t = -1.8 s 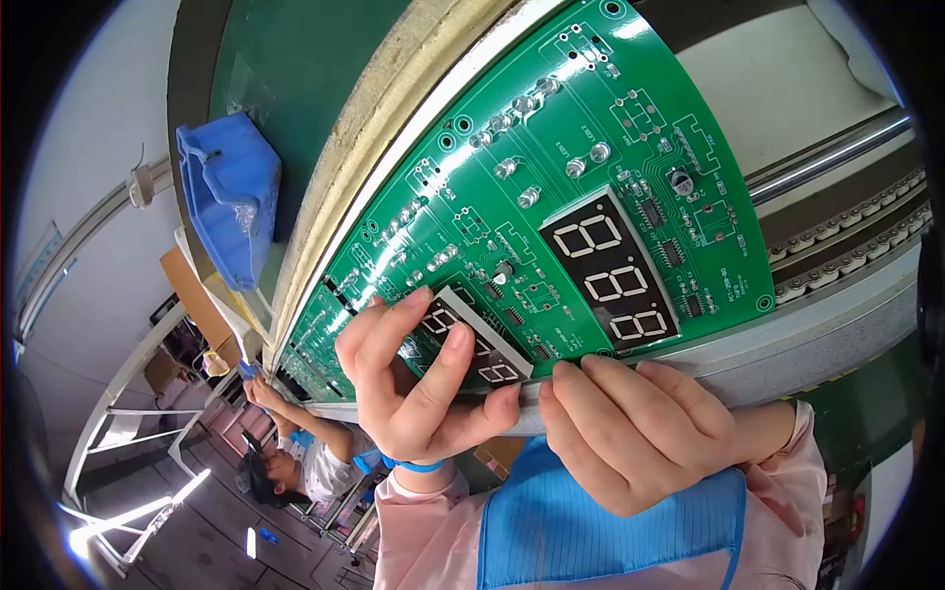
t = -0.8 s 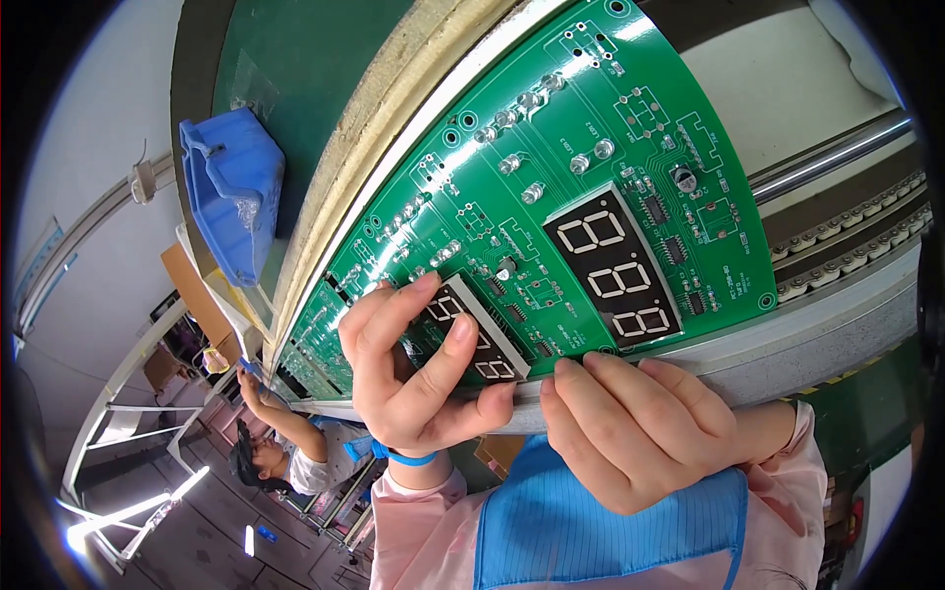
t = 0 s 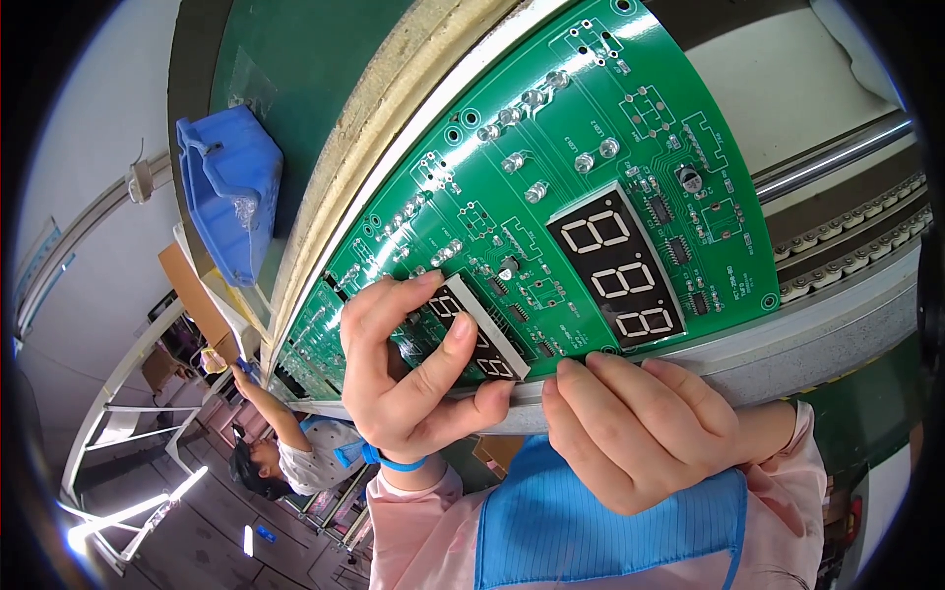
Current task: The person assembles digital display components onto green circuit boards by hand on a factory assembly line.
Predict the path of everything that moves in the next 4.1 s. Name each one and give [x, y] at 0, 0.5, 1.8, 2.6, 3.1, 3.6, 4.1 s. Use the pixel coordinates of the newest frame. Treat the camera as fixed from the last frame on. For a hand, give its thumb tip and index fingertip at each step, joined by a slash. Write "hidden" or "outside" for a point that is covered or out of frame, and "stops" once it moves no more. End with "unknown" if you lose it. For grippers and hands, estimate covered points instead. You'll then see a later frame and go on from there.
three-digit display module: [474, 329] [475, 330] outside outside stops
left hand: [524, 388]/[477, 316] [524, 383]/[472, 319] outside outside outside outside outside
right hand: [565, 411]/[565, 387] [564, 408]/[560, 387] [530, 578]/outside outside outside outside outside

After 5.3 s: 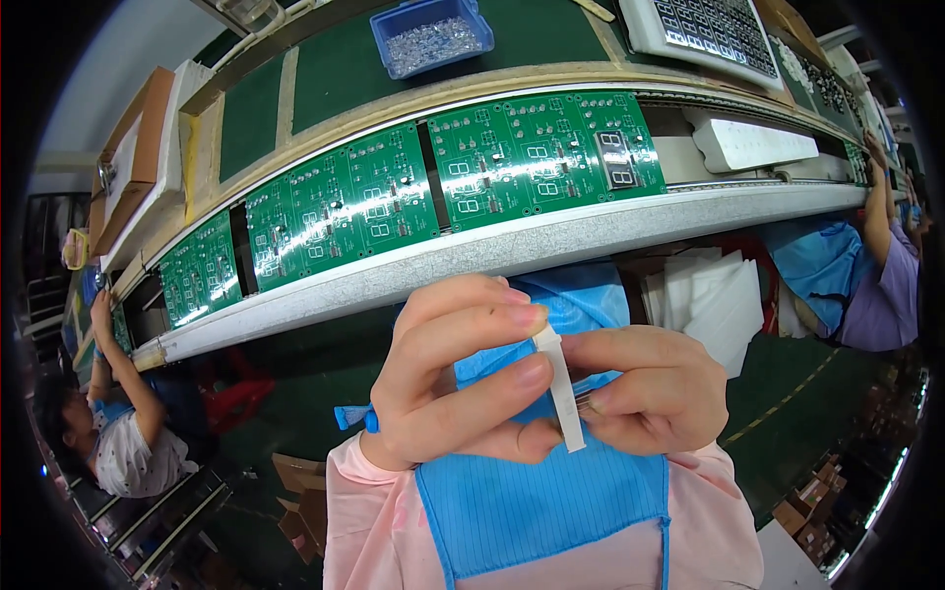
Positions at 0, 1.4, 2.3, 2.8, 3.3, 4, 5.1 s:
three-digit display module: [561, 388] [563, 318] [550, 176] outside stops
left hand: [580, 440]/[565, 371] [568, 351]/[564, 269] [484, 239]/[460, 184] [474, 241]/[455, 188] [470, 245]/[455, 197] [467, 251]/[451, 200] [500, 254]/[493, 202]
right hand: [564, 425]/[578, 396] [580, 341]/[576, 255] [549, 191]/[546, 150] [612, 18]/outside [748, 100]/[763, 68] [752, 68]/[761, 80] [764, 56]/[763, 62]

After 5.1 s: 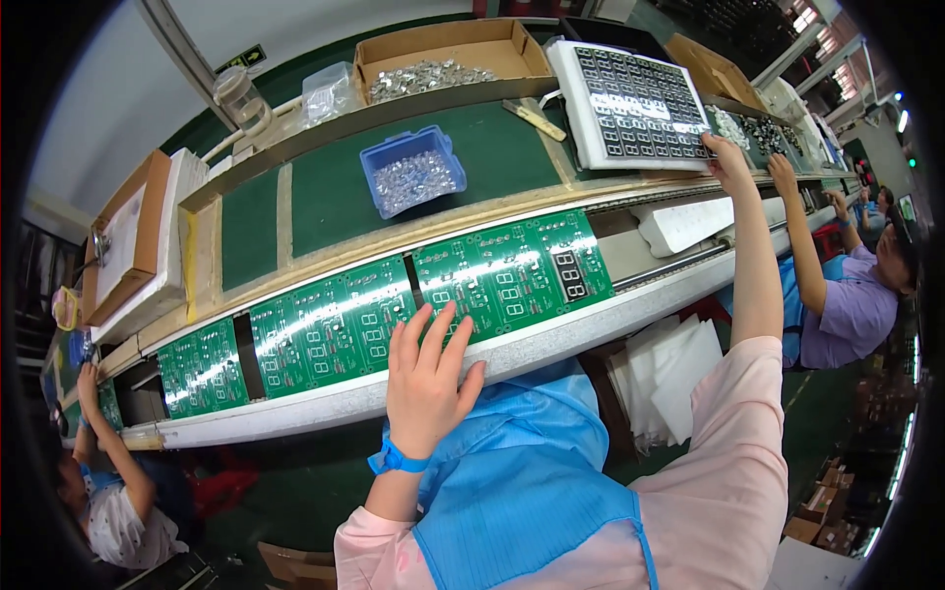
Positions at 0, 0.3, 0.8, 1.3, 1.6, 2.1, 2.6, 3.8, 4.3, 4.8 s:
green circuit board panel: [512, 273] [512, 273] [512, 273] [512, 273] [512, 273] [512, 273] [512, 273] [696, 226] [785, 195] [785, 195]
green circuit board panel: [331, 326] [331, 326] [331, 326] [331, 326] [331, 326] [331, 326] [331, 326] [331, 326] [331, 326] [393, 311]
three-digit display module: hidden hidden hidden hidden hidden [700, 146] [715, 151] [746, 335] [597, 334] [566, 344]
pair of three-digit display modules: hidden hidden hidden hidden hidden [681, 142] [695, 141] [733, 350] [555, 353] [524, 359]
left hand: [477, 364]/[468, 323] [473, 364]/[466, 323] [453, 366]/[448, 325] [452, 367]/[450, 327] [455, 364]/[451, 326] [459, 362]/[453, 326] [461, 361]/[458, 331] [722, 291]/[708, 281] [556, 374]/[545, 351] [403, 386]/[376, 362]
right hand: [702, 130]/[701, 136] [693, 137]/[699, 132] [670, 143]/[690, 147] [673, 142]/[697, 140] [678, 142]/[687, 143] [688, 145]/[689, 146] [711, 147]/[706, 143] [741, 350]/[730, 323] [577, 356]/[570, 313] [544, 367]/[538, 327]

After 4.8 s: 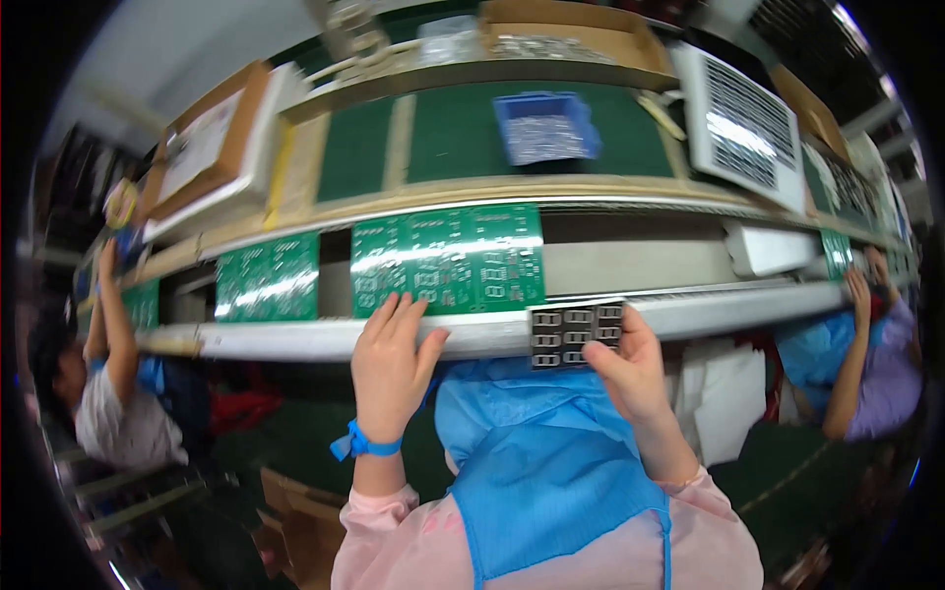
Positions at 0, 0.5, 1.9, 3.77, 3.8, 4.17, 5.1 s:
green circuit board panel: [447, 260] [486, 252] [495, 252] stops
three-digit display module: [608, 332] [521, 357] [434, 316] [375, 291] [374, 291] [394, 287] [496, 383]
pair of three-digit display modules: [563, 336] [468, 358] [397, 316] [353, 305] [353, 306] [371, 303] [454, 360]
left hand: [439, 334]/[418, 305] [438, 370]/[452, 296] [413, 322]/[424, 293] [356, 294]/[360, 265] [357, 295]/[359, 264] [373, 292]/[376, 261] [466, 358]/[468, 342]
right hand: [580, 349]/[584, 308] [494, 376]/[508, 334] [695, 238]/[695, 241] [858, 278]/[851, 276] [858, 279]/[852, 277] [852, 278]/[848, 275] [497, 404]/[490, 366]

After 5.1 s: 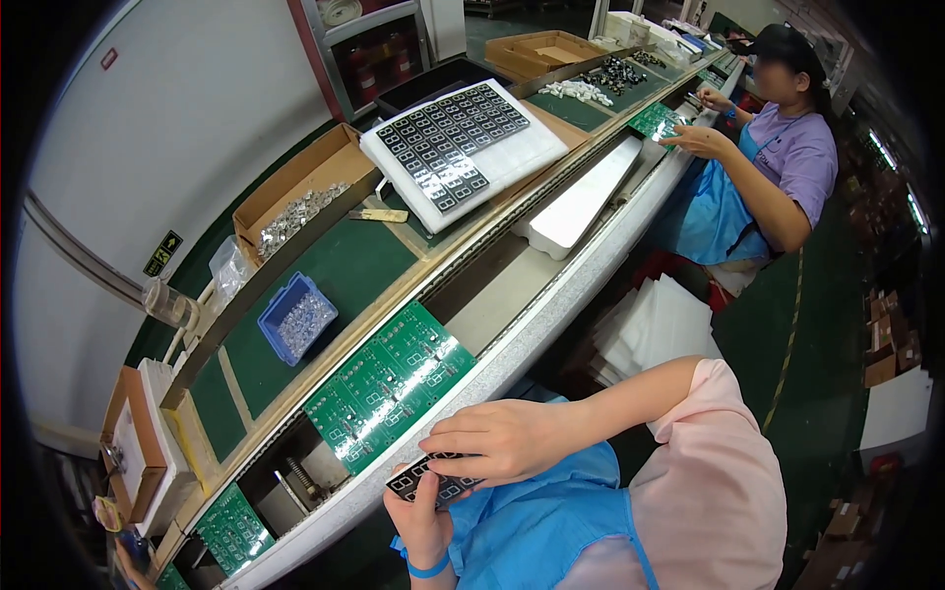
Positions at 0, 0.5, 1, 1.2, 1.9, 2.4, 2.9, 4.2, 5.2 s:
three-digit display module: [462, 472] [478, 475] [501, 397] [510, 379] [456, 333] [429, 363] stops
pair of three-digit display modules: [421, 481] [437, 486] [345, 518] [345, 508] [362, 494] [363, 492] [364, 494] [364, 492] [539, 447]
left hand: [427, 473]/[420, 461] [449, 481]/[439, 473] [334, 506]/[325, 499] [333, 500]/[330, 488] [368, 493]/[366, 482] [379, 490]/[371, 474] [383, 492]/[372, 475] [383, 489]/[373, 472] [547, 470]/[518, 415]
right hand: [476, 486]/[443, 464] [496, 489]/[460, 468] [516, 426]/[480, 402] [525, 409]/[491, 382] [490, 351]/[441, 310] [464, 374]/[411, 346] [469, 374]/[412, 343] [465, 372]/[429, 352] [529, 463]/[503, 448]

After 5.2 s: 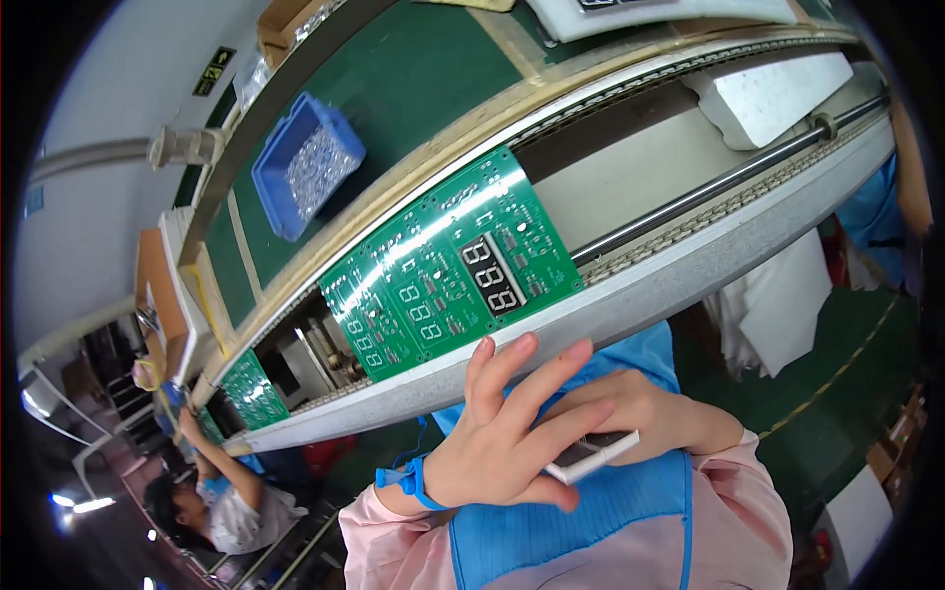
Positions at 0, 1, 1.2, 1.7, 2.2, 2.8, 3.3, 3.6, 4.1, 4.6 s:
three-digit display module: [492, 274] [491, 280] [493, 279] [493, 279] [498, 274] [502, 274] [509, 268] stops
pair of three-digit display modules: [592, 453] [556, 384] [557, 383] [557, 381] [558, 378] [559, 380] [556, 377] [564, 382] [551, 414] [500, 402]
left hand: [579, 514]/[588, 401] [486, 326]/[475, 276] [485, 326]/[475, 278] [483, 331]/[474, 282] [483, 331]/[479, 280] [480, 334]/[478, 280] [491, 329]/[479, 276] [471, 330]/[456, 276] [534, 417]/[517, 403] [494, 402]/[480, 378]
right hand: [570, 461]/[549, 438] [569, 355]/[583, 353] [569, 354]/[584, 352] [570, 353]/[584, 351] [572, 351]/[586, 350] [573, 352]/[588, 351] [580, 350]/[586, 346] [566, 369]/[571, 353] [542, 427]/[547, 381] [520, 422]/[499, 399]

